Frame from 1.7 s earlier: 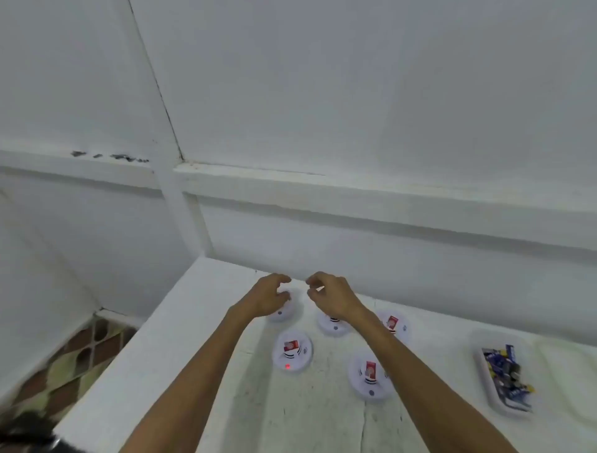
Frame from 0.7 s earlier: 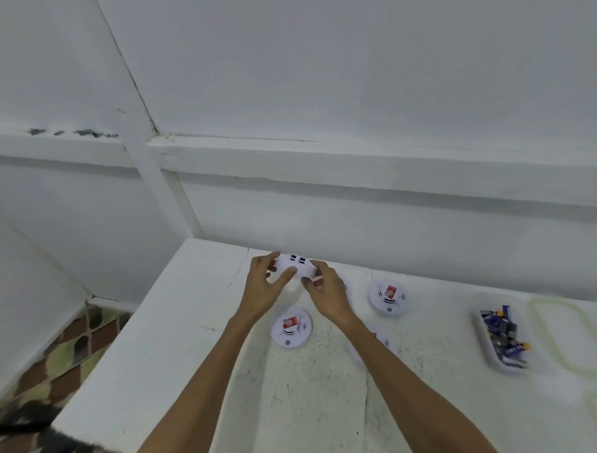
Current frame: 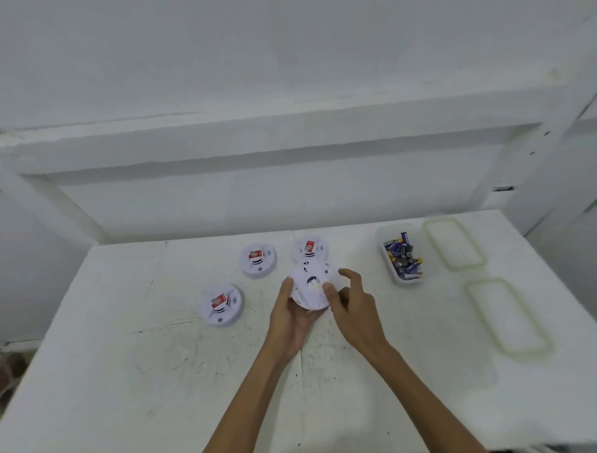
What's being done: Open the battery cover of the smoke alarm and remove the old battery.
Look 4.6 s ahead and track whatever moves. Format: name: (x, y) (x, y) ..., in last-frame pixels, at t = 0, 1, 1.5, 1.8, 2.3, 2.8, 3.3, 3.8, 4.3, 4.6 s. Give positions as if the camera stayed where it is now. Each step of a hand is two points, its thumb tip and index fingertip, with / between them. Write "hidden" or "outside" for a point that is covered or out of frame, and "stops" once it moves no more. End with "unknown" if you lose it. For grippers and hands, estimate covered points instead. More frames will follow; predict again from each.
round white smoke alarm: (312, 286) (339, 333) (340, 335) (336, 339) (312, 338) (315, 334) (328, 337) (340, 334) (343, 334) (347, 333)
white plastic battery cover plate: (313, 283) (346, 330) (348, 331) (343, 333) (368, 325) (369, 325) (380, 323) stops
black and silver battery: hidden hidden hidden hidden (307, 322) (327, 327) (341, 335) (353, 330) (356, 329) (358, 329)
black and silver battery: hidden hidden hidden hidden (309, 329) (320, 331) (337, 336) (348, 331) (350, 332) (353, 331)
left hand: (291, 280)/(309, 275) (330, 315)/(340, 316) (320, 323)/(341, 323) (320, 325)/(344, 325) (318, 341)/(313, 323) (315, 329)/(312, 319) (329, 329)/(328, 318) (341, 323)/(339, 314) (342, 325)/(342, 316) (346, 324)/(347, 315)
right hand: (328, 286)/(341, 271) (328, 349)/(355, 314) (336, 351)/(354, 318) (336, 345)/(351, 324) (377, 329)/(384, 319) (358, 333)/(361, 322) (346, 334)/(345, 321) (354, 319)/(357, 319) (354, 320)/(363, 318) (358, 323)/(365, 312)

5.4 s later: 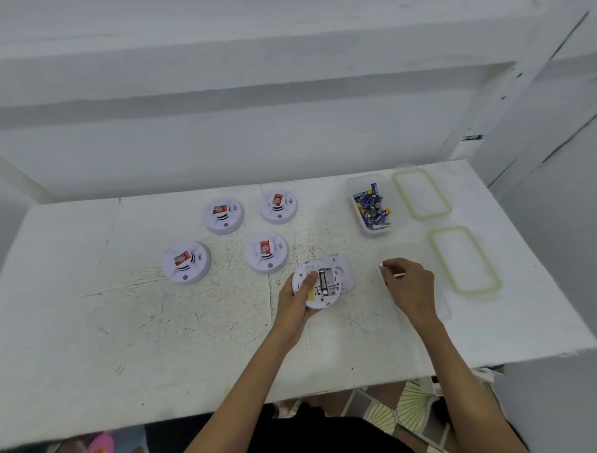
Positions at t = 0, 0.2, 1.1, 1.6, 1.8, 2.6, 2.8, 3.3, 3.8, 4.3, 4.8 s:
black and silver battery: (323, 282) (322, 283) (322, 282) (324, 285) (323, 284) (322, 281) (321, 280) (351, 266) (382, 251) (388, 267) (385, 268)
right hand: (383, 265)/(383, 266) (383, 267)/(383, 264) (349, 272)/(344, 266) (327, 295)/(326, 280) (327, 299)/(328, 294) (329, 302)/(320, 283) (327, 301)/(319, 288) (327, 299)/(318, 289) (386, 257)/(386, 247) (389, 268)/(388, 262) (394, 255)/(388, 255)

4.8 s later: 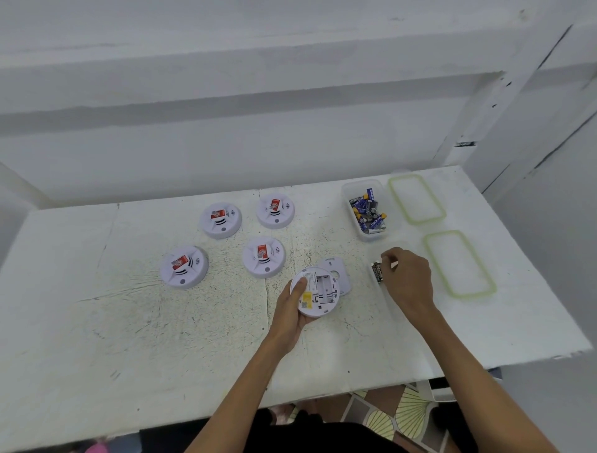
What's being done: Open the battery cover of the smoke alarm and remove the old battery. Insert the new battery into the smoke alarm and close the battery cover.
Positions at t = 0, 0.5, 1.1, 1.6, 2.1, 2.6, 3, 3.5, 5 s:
black AA battery: hidden hidden (368, 212) (337, 247) (327, 284) (325, 284) (329, 287) (328, 287) hidden
right hand: (390, 259)/(384, 258) (378, 218)/(369, 211) (368, 212)/(364, 210) (341, 237)/(343, 232) (326, 278)/(325, 271) (325, 294)/(326, 281) (358, 244)/(354, 241) (371, 208)/(368, 199) (320, 294)/(323, 286)

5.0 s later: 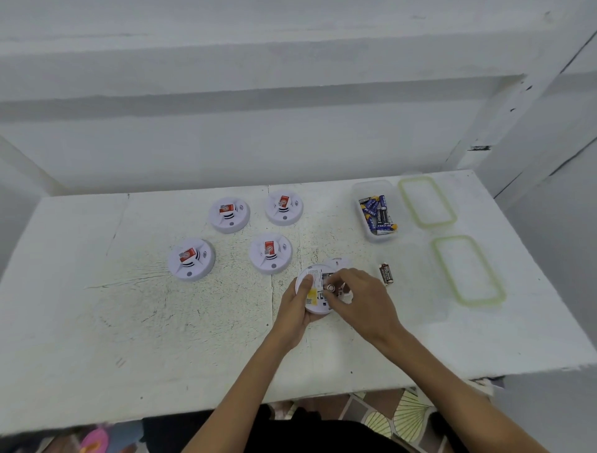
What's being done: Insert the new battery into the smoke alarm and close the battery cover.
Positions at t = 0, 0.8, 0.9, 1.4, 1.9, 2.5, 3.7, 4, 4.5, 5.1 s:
round white smoke alarm: (318, 290) (318, 288) (318, 288) (301, 287) (297, 282) (297, 279) (309, 281) stops
white plastic battery cover plate: (340, 265) (340, 265) (340, 265) (336, 273) (339, 275) (322, 273) (313, 280) stops
black AA battery: hidden (331, 282) (331, 282) (314, 282) (311, 277) (308, 285) hidden hidden hidden hidden
black AA battery: (329, 286) (324, 282) (323, 282) (307, 281) (304, 279) (302, 284) hidden hidden hidden hidden
left hand: (310, 278)/(316, 273) (306, 277)/(313, 272) (306, 277)/(313, 272) (308, 289)/(302, 274) (274, 276)/(295, 272) (276, 263)/(298, 267) (302, 280)/(306, 271) (301, 276)/(304, 271) (299, 272)/(303, 264) (296, 268)/(300, 259)
right hand: (326, 293)/(330, 285) (319, 293)/(336, 271) (320, 292)/(336, 272) (337, 282)/(340, 268) (331, 290)/(348, 265) (313, 287)/(331, 247) (313, 297)/(315, 259) (313, 296)/(320, 255) (305, 301)/(319, 258) (305, 304)/(324, 265)

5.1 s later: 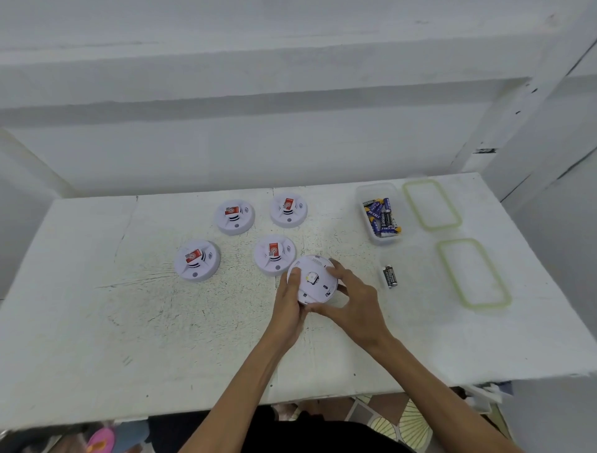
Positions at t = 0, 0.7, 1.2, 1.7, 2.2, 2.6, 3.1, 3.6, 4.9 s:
round white smoke alarm: (312, 280) (312, 279) (322, 267) (315, 270) (312, 273) (316, 264) stops
left hand: (299, 269)/(303, 261) (294, 278)/(307, 268) (304, 271)/(303, 256) (300, 271)/(294, 262) (296, 257)/(299, 254) (315, 279)/(295, 253) (328, 276)/(310, 249) (325, 282)/(313, 251) (305, 266)/(305, 249)
right hand: (308, 305)/(327, 266) (313, 303)/(330, 258) (341, 271)/(335, 265) (338, 269)/(334, 266) (330, 262)/(325, 274) (346, 252)/(326, 264) (338, 250)/(333, 277) (338, 255)/(333, 281) (338, 258)/(330, 279)

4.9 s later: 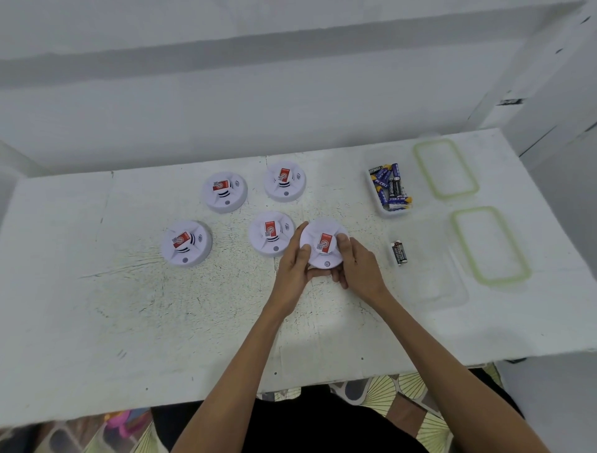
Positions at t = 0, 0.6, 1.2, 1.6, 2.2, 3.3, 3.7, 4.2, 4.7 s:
round white smoke alarm: (324, 244) (323, 244) (324, 244) (324, 244) (324, 244) (323, 244) (301, 235) (177, 204) (143, 196)
left hand: (306, 246)/(305, 226) (306, 244)/(304, 226) (306, 244)/(305, 226) (306, 244)/(305, 227) (306, 245)/(305, 226) (307, 244)/(305, 226) (284, 239)/(281, 217) (171, 227)/(162, 207) (156, 209)/(134, 201)
right hand: (343, 236)/(334, 259) (343, 237)/(333, 259) (342, 237)/(332, 256) (343, 238)/(333, 258) (343, 237)/(333, 258) (342, 237)/(333, 259) (320, 231)/(317, 237) (186, 226)/(199, 189) (159, 211)/(163, 195)

